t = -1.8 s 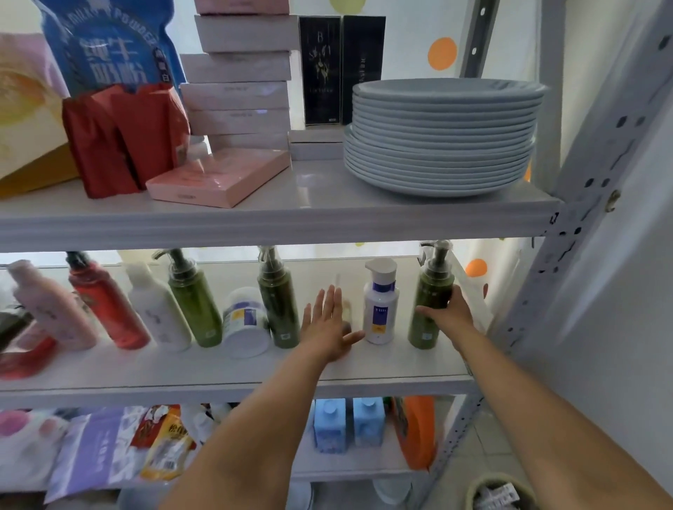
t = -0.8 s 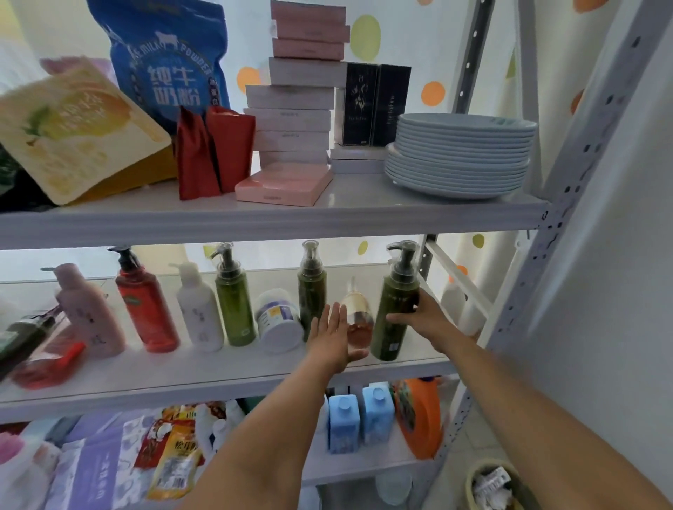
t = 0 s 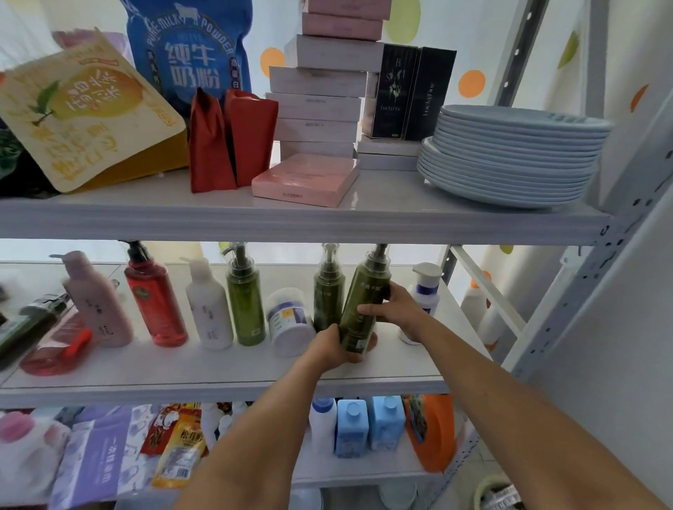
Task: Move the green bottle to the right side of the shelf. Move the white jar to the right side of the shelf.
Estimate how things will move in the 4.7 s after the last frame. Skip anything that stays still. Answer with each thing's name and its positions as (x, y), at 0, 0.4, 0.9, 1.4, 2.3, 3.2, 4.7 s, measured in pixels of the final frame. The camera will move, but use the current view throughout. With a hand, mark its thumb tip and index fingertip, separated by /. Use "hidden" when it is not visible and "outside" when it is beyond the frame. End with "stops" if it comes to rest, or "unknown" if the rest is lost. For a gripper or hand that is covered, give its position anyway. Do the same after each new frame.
dark green pump bottle: (365, 302) (386, 288) (373, 293) (360, 299) stops
white jar with blue label: (289, 322) (289, 322) (289, 322) (289, 322) (289, 322) (283, 314) (485, 365)
left hand: (363, 359)/(349, 337) (387, 339)/(361, 308) (369, 335)/(350, 331) (342, 340)/(341, 340) (330, 350)/(331, 343) (249, 333)/(249, 342) (478, 347)/(443, 362)
right hand: (357, 309)/(366, 288) (383, 298)/(383, 281) (367, 300)/(375, 280) (351, 311)/(363, 289) (351, 309)/(364, 289) (263, 321)/(304, 315) (468, 369)/(488, 368)

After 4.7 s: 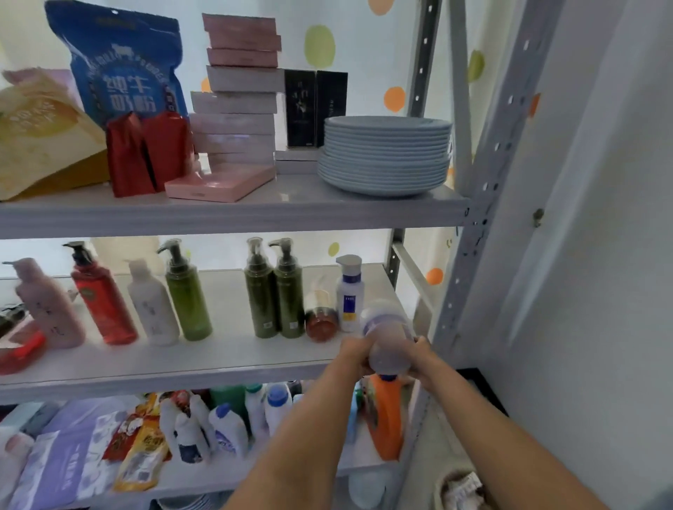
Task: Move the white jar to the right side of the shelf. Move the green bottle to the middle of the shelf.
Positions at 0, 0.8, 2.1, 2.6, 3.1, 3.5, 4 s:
white jar with blue label: (387, 336) (390, 305) (261, 288) (261, 288) (261, 288) (261, 288) hidden
light green pump bottle: (187, 295) (187, 295) (185, 297) (191, 292) (210, 292) (221, 291) (220, 294)
left hand: (388, 324)/(370, 344) (373, 309)/(364, 320) (191, 333)/(186, 329) (194, 322)/(193, 321) (217, 322)/(215, 316) (230, 317)/(215, 305) (239, 313)/(221, 295)
right hand: (375, 342)/(402, 344) (376, 324)/(410, 328) (161, 274)/(187, 262) (170, 272)/(186, 270) (180, 266)/(211, 263) (203, 256)/(222, 254) (212, 261)/(211, 252)

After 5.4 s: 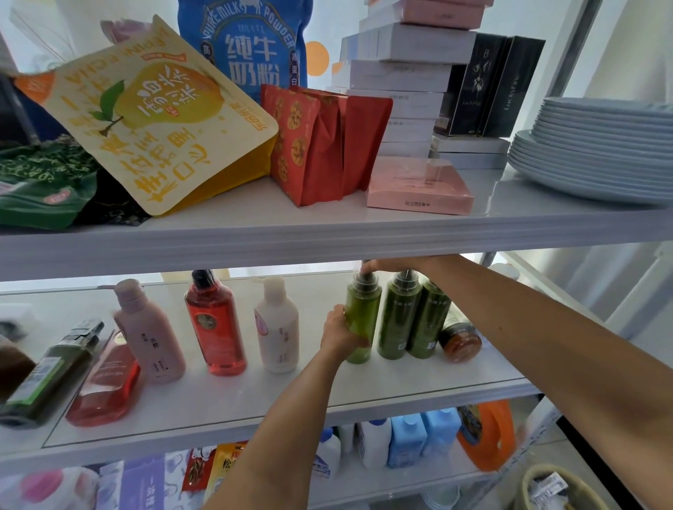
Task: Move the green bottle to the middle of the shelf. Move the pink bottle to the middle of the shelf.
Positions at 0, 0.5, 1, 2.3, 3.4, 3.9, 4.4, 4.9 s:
pink pump bottle: (147, 333) (147, 333) (147, 333) (147, 333) (147, 333) (147, 333) (140, 337) (159, 365)
left hand: (374, 340)/(352, 311) (369, 335)/(353, 309) (373, 340)/(354, 317) (210, 397)/(175, 375) (189, 372)/(181, 374) (122, 367)/(91, 357) (147, 354)/(131, 341) (166, 384)/(149, 369)

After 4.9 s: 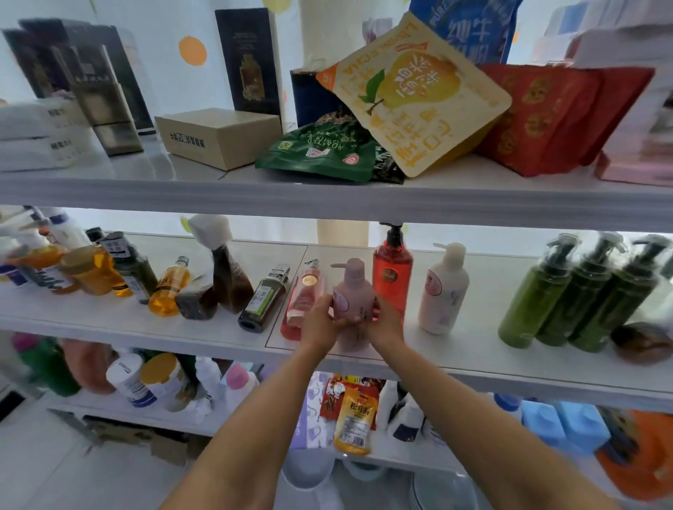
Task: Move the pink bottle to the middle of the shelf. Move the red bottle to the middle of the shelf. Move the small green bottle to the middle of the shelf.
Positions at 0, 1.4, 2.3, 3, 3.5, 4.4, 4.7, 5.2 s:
pink pump bottle: (353, 303) (496, 296) (494, 300) (480, 312) stops
clear red pump bottle: (302, 302) (302, 302) (302, 302) (305, 298) (332, 302) (351, 307) stops
left hand: (359, 318)/(344, 306) (499, 317)/(486, 304) (479, 322)/(464, 338) (296, 304)/(284, 313) (325, 309)/(319, 321) (256, 298)/(246, 298) (258, 305)/(251, 317) (263, 310)/(255, 321)
right hand: (357, 320)/(362, 302) (501, 321)/(497, 320) (481, 326)/(484, 334) (313, 310)/(316, 317) (323, 325)/(333, 322) (269, 301)/(274, 310) (251, 305)/(263, 317) (243, 311)/(260, 318)

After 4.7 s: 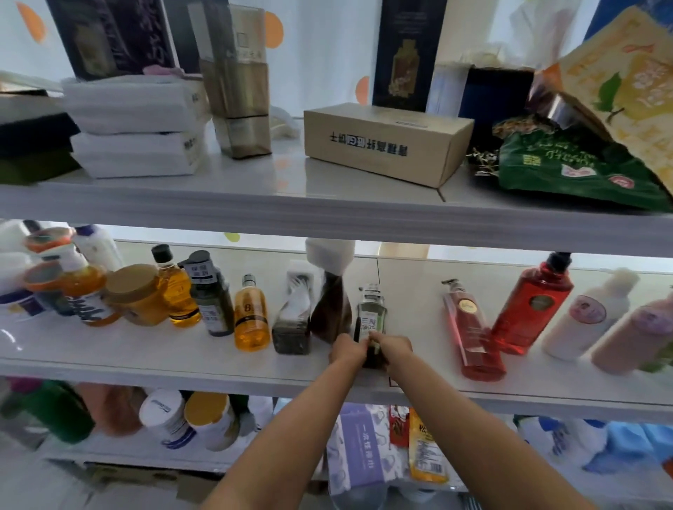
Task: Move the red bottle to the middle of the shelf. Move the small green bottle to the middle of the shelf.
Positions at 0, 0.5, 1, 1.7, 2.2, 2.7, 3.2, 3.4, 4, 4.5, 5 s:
small dark green labeled bottle: (369, 324) (374, 329) (371, 338) (326, 368) (270, 322) (287, 305) (326, 301) (342, 304) (265, 294) (269, 303) (282, 305)
brown spray bottle with white wrapped top: (331, 297) (331, 297) (331, 297) (331, 297) (331, 297) (329, 295) (383, 300) (417, 302) (419, 309) stops
clear dark spray bottle: (294, 317) (294, 317) (294, 317) (294, 317) (294, 317) (294, 317) (294, 317) (294, 317) (296, 312) (302, 301) (371, 311)
left hand: (368, 334)/(353, 347) (381, 342)/(358, 352) (373, 361)/(363, 358) (313, 404)/(322, 389) (261, 343)/(267, 337) (283, 316)/(282, 315) (326, 311)/(319, 307) (342, 315)/(336, 313) (264, 303)/(262, 308) (266, 315)/(266, 315) (282, 315)/(280, 316)
right hand: (361, 335)/(370, 347) (363, 345)/(374, 351) (362, 358)/(369, 359) (314, 395)/(320, 390) (283, 330)/(294, 336) (316, 322)/(342, 297) (366, 317)/(398, 309) (397, 324)/(433, 314) (277, 321)/(310, 321) (277, 337)/(299, 312) (348, 338)/(376, 320)

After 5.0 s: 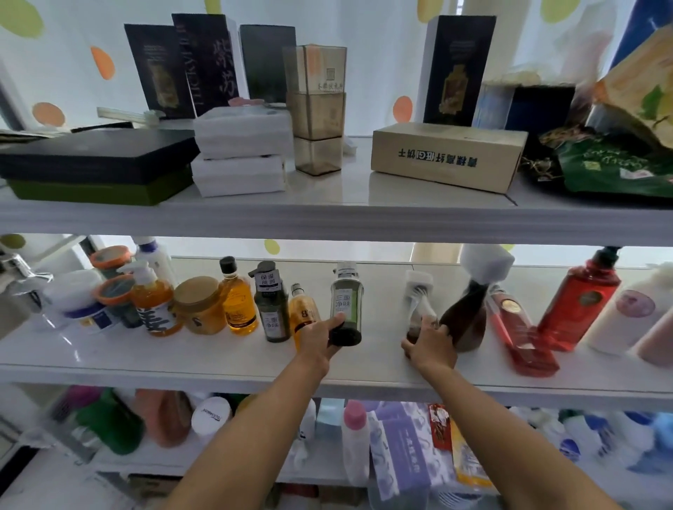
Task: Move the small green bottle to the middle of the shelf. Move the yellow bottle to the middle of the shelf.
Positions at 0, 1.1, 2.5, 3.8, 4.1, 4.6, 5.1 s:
small dark green labeled bottle: (345, 308) (312, 305) (308, 308) (291, 331) stops
amber bottle with silver cap: (303, 312) (335, 315) (374, 306) stops
yellow bottle with black cap: (237, 300) (237, 300) (237, 300) (237, 300) (236, 301) (235, 294) (211, 289)
left hand: (346, 318)/(340, 320) (310, 316)/(309, 316) (303, 326)/(305, 319) (224, 269)/(207, 258) (240, 286)/(230, 273) (240, 291)/(232, 272) (209, 273)/(206, 258)
right hand: (402, 339)/(427, 321) (319, 329)/(339, 323) (303, 323)/(310, 319) (265, 236)/(280, 240) (217, 269)/(221, 246) (217, 261)/(222, 245) (188, 251)/(207, 246)

